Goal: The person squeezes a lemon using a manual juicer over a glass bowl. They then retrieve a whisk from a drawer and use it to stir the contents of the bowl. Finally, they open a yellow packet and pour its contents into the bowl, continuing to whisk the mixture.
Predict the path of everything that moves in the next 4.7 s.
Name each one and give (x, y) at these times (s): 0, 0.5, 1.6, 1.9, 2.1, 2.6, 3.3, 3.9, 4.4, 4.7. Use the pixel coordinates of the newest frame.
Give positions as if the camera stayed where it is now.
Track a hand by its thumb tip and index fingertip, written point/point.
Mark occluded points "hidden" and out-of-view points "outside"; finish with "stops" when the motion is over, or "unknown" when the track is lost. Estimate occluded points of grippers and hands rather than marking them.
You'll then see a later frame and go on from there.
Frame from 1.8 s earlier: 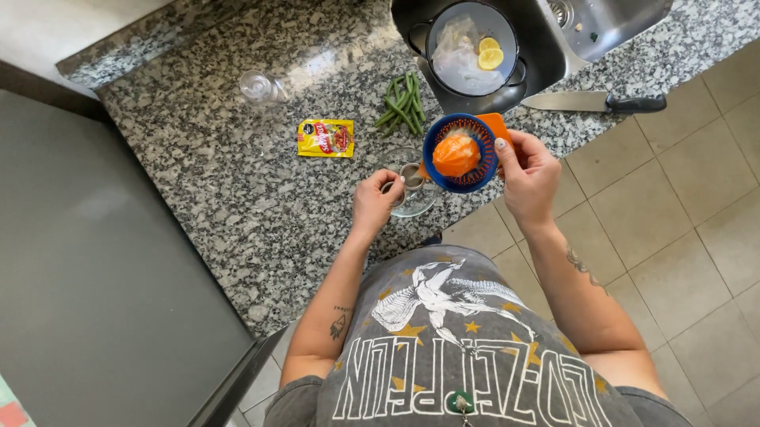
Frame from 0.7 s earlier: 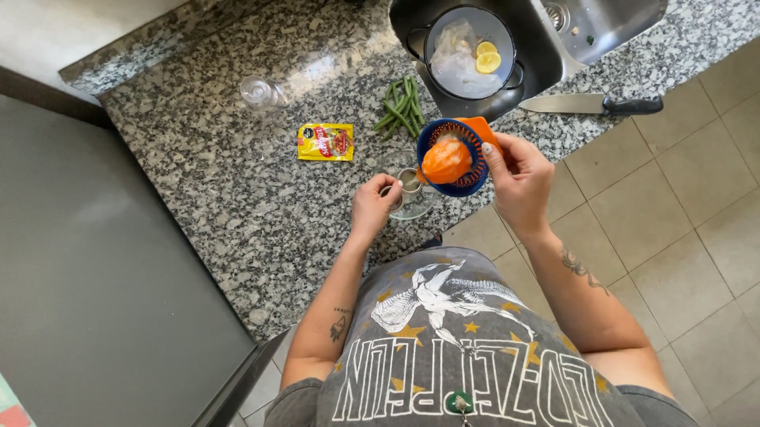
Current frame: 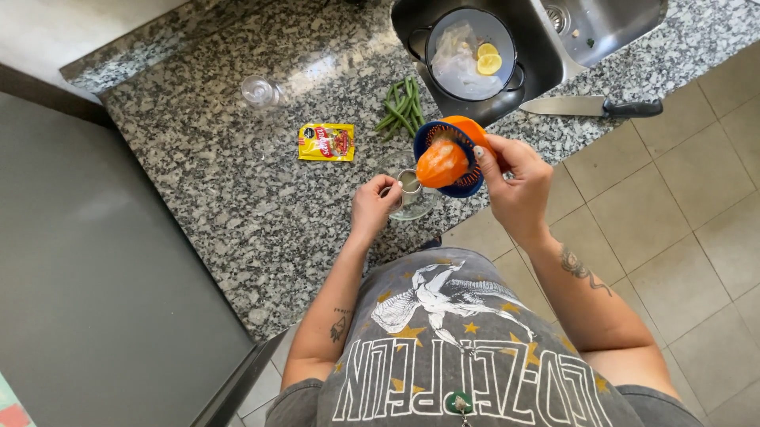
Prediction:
orange and blue citrus juicer: (451, 155) (448, 156) (456, 164) (490, 134) (504, 106) (418, 45) (385, 43) stops
small metal strainer: (407, 183) (406, 183) (406, 182) (401, 182) (396, 181) (392, 172) (392, 178) (403, 179) (402, 182) (396, 182)
left hand: (400, 185)/(401, 190) (400, 185)/(401, 189) (399, 186)/(399, 190) (392, 185)/(393, 189) (389, 184)/(389, 187) (382, 178)/(383, 185) (383, 181)/(385, 186) (395, 184)/(396, 186) (393, 187)/(395, 189) (387, 186)/(389, 189)
right hand: (478, 145)/(481, 136) (476, 145)/(477, 135) (494, 161)/(491, 162) (526, 142)/(523, 145) (537, 123)/(534, 124) (450, 56)/(450, 57) (500, 113)/(497, 108) (512, 161)/(509, 155) (488, 120)/(487, 114) (421, 8)/outside

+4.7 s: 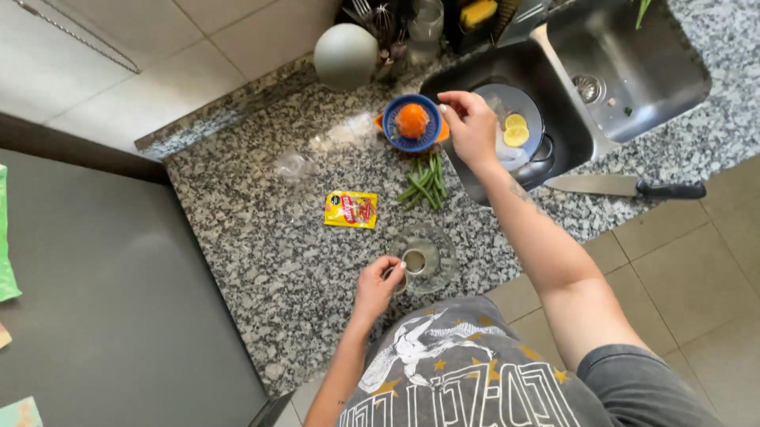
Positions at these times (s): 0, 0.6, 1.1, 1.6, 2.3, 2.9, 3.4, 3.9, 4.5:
small metal strainer: (412, 262) (403, 254) (402, 250) (409, 260) (423, 266) (419, 270) (414, 268) (429, 265) (426, 264)
metal wire whisk: hidden hidden hidden (539, 171) (492, 278) (487, 267) (483, 259) (465, 278) (452, 259)
left hand: (403, 265)/(405, 267) (394, 257)/(398, 261) (395, 256)/(396, 259) (398, 264)/(399, 265) (413, 270)/(415, 272) (412, 272)/(415, 276) (405, 269)/(409, 273) (421, 268)/(423, 271) (419, 268)/(421, 271)
right hand: (443, 108)/(441, 97) (410, 17)/(408, 12) outside (560, 160)/(547, 162) (502, 301)/(500, 261) (449, 272)/(439, 266) (491, 275)/(488, 253) (479, 285)/(478, 264) (437, 269)/(441, 259)

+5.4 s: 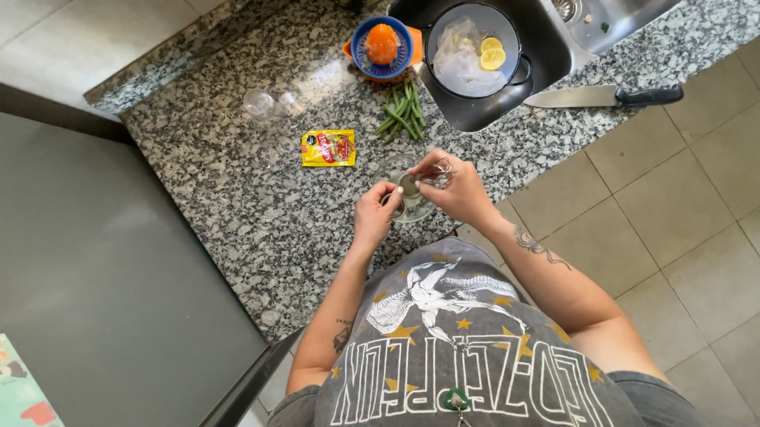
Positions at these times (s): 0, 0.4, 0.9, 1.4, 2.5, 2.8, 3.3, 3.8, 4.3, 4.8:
metal wire whisk: (436, 173) (438, 174) (438, 177) (434, 179) (441, 185) stops

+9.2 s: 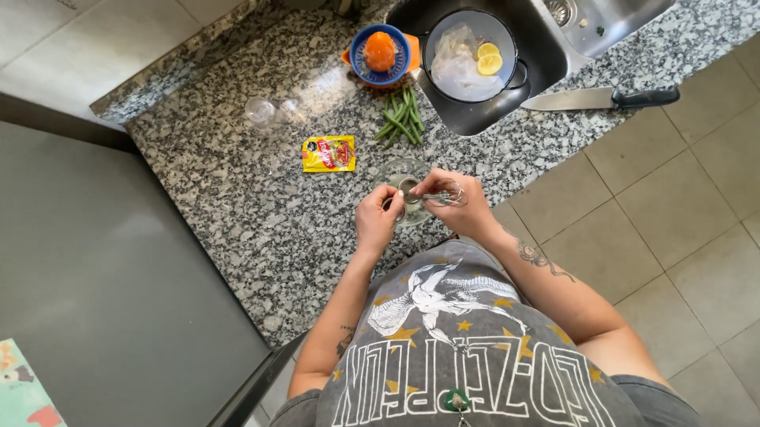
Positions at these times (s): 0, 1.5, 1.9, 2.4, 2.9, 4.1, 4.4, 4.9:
metal wire whisk: (437, 196) (441, 197) (438, 197) (442, 193) (446, 189) (442, 195) (440, 196) (455, 190)

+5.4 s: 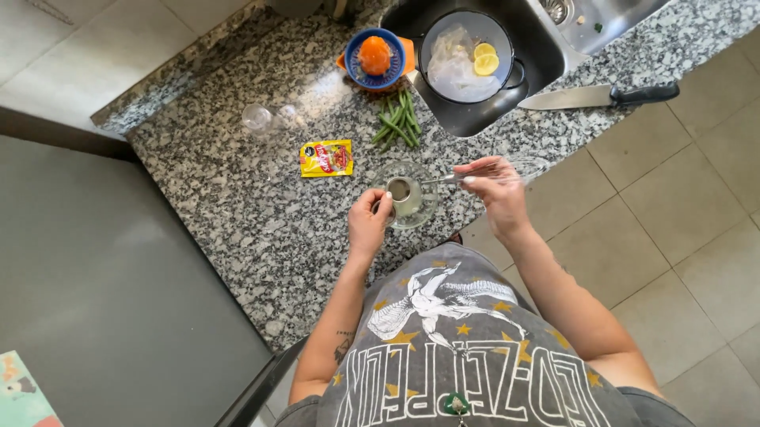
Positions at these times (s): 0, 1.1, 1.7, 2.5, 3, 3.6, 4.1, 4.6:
small metal strainer: (398, 190) (444, 74) (397, 56) (343, 36) (341, 52) (337, 76) stops
metal wire whisk: (484, 176) (553, 193) (564, 191) (554, 180) (571, 191) (525, 186) (583, 160) hidden
left hand: (386, 193)/(390, 198) (458, 61)/(453, 63) (447, 76)/(444, 81) (362, 34)/(359, 28) unknown
right hand: (468, 177)/(474, 165) (543, 188)/(539, 189) (554, 186)/(550, 186) (547, 174)/(544, 177) (560, 182)/(559, 188) (527, 174)/(530, 179) (566, 165)/(570, 161) (473, 183)/(465, 155)

